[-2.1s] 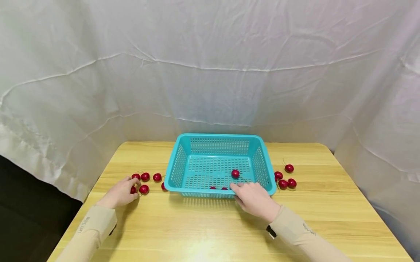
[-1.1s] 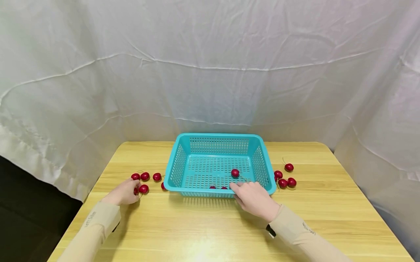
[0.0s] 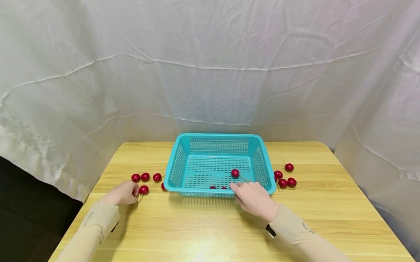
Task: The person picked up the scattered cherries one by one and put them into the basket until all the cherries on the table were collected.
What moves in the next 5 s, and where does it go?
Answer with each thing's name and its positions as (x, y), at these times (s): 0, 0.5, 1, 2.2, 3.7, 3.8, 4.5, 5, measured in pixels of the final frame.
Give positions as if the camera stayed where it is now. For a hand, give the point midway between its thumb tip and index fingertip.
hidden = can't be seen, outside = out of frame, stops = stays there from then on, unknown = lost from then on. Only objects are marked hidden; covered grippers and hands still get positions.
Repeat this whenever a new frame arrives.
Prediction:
red cherry: (134, 193) (132, 193) (131, 189) (154, 162) (201, 162) (202, 162) (215, 157) (215, 157)
left hand: (135, 198) (132, 198) (131, 195) (155, 167) (206, 167) (208, 168) (216, 173) (211, 171)

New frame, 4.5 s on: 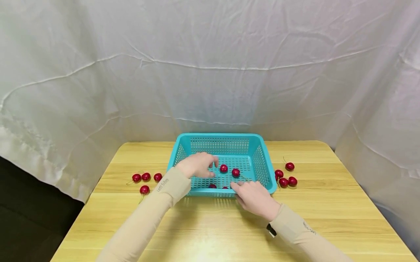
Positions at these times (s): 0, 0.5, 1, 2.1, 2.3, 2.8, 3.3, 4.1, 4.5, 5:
left hand: (217, 172) (212, 170) (202, 166) (167, 154) (160, 156) (150, 165) (147, 174) (150, 181) (152, 181) (152, 177)

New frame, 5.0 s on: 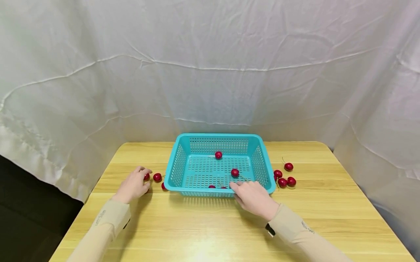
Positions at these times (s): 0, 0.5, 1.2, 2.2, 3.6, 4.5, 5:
red cherry: (146, 177) (147, 179) (148, 185) (149, 188) (149, 185) (148, 175) (156, 162)
left hand: (152, 177) (154, 180) (153, 189) (151, 193) (150, 188) (148, 179) (158, 167)

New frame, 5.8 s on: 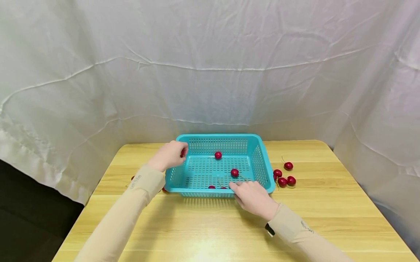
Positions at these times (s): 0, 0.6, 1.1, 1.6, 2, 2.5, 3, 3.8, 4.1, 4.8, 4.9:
red cherry: (182, 153) (199, 153) (207, 157) (216, 178) stops
left hand: (183, 156) (202, 157) (211, 161) (215, 165) (215, 164) (207, 159) (184, 157) (154, 165) (153, 173) (154, 192) (154, 193)

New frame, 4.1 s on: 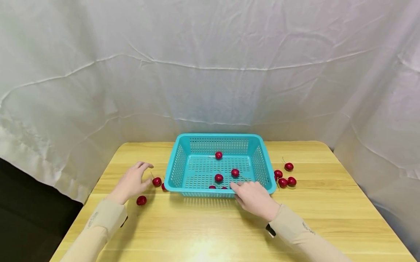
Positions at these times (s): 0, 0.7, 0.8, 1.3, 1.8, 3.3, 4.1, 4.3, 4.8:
red cherry: (141, 200) (141, 200) (141, 200) hidden hidden (144, 198) (144, 192) (146, 186) (152, 171)
left hand: (153, 173) (154, 192) (154, 193) (154, 199) (151, 203) (146, 206) (149, 198) (149, 192) (156, 177)

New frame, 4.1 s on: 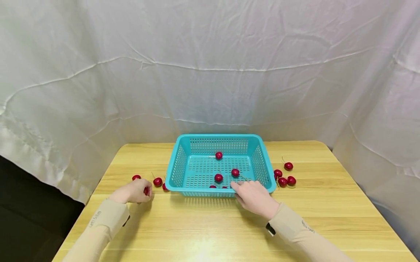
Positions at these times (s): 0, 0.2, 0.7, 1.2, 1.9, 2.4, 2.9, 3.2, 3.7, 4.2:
red cherry: (146, 191) (147, 185) (153, 171) (169, 160) (190, 154) (201, 155) (206, 158) (207, 161) (209, 182) (209, 182)
left hand: (150, 198) (150, 192) (157, 177) (172, 164) (192, 159) (203, 161) (207, 163) (208, 165) (211, 166) (211, 165)

